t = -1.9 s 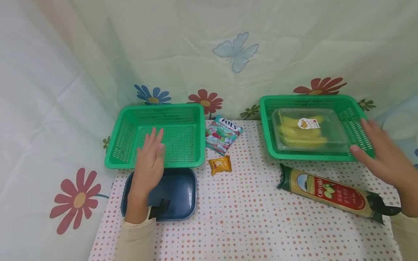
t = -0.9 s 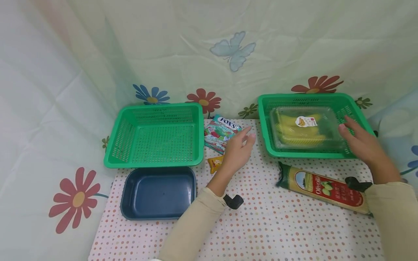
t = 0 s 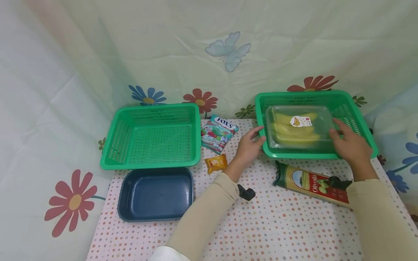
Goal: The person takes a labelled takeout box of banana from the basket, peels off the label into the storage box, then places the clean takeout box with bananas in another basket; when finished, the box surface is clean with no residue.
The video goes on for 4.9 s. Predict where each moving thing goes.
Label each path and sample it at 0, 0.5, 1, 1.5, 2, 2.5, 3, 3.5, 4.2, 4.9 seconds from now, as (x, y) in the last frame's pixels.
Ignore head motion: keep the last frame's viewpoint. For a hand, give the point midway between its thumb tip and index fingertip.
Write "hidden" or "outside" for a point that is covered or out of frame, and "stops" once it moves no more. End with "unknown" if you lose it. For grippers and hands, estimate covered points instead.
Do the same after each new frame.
clear plastic takeout box of bananas: (302, 128) (300, 127) (300, 127) (302, 126) (310, 124) (309, 143) (290, 170) (274, 191) (248, 193) (241, 190)
white banana label sticker: (301, 122) (300, 121) (298, 119) (301, 118) (311, 117) (309, 135) (289, 163) (270, 185) (244, 189) (238, 185)
left hand: (274, 131) (274, 130) (273, 130) (274, 130) (273, 126) (271, 121) stops
right hand: (345, 123) (343, 122) (342, 121) (345, 119) (362, 119) (364, 136) (344, 161) (320, 182) (289, 187) (282, 185)

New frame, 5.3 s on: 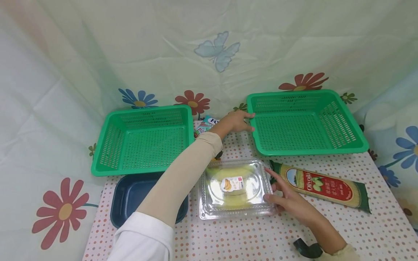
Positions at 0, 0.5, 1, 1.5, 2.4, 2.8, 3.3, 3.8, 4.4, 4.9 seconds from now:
left hand: (264, 122) (264, 122) (264, 122) (239, 147) (228, 175) stops
right hand: (274, 181) (274, 180) (276, 179) (267, 169) (234, 177) stops

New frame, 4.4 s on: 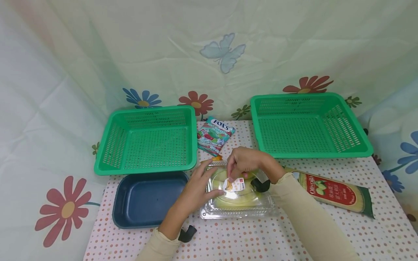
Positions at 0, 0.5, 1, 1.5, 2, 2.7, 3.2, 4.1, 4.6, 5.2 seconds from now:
white banana label sticker: (234, 185) (233, 184) (231, 182) (235, 177) (225, 179) (188, 181) (166, 186) (152, 197) (147, 198) (150, 203)
left hand: (229, 180) (230, 179) (230, 179) (229, 179) (217, 178) (137, 173) (121, 184) (129, 190) stops
right hand: (238, 180) (237, 179) (236, 178) (239, 174) (231, 177) (198, 179) (178, 183) (162, 197) (157, 199) (156, 198)

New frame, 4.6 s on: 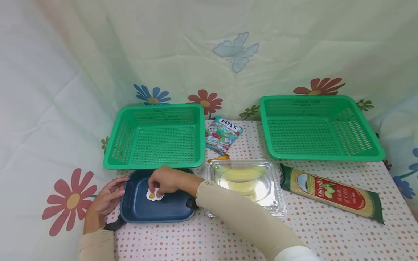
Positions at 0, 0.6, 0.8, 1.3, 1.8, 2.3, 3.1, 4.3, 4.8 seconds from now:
left hand: (136, 185) (136, 185) (136, 185) (136, 184) (136, 184) (136, 184) (136, 185) (149, 177) (205, 177)
right hand: (165, 195) (164, 195) (166, 195) (166, 197) (169, 195) (173, 197) (174, 200) (267, 172) (280, 181)

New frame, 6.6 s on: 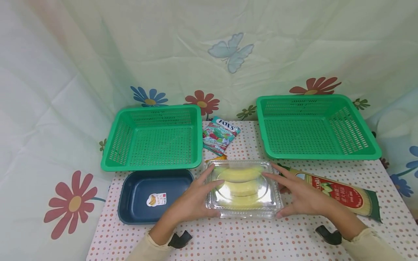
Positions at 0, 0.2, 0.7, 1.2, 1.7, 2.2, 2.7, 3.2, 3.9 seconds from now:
clear plastic takeout box of bananas: (242, 188) (243, 190) (235, 178) (189, 146) (163, 130) (156, 136) (155, 139) stops
left hand: (231, 197) (230, 199) (216, 192) (165, 148) (137, 126) (136, 132) (136, 138) (137, 138) (136, 135)
right hand: (278, 193) (279, 194) (279, 185) (232, 144) (200, 123) (189, 131) (187, 135) stops

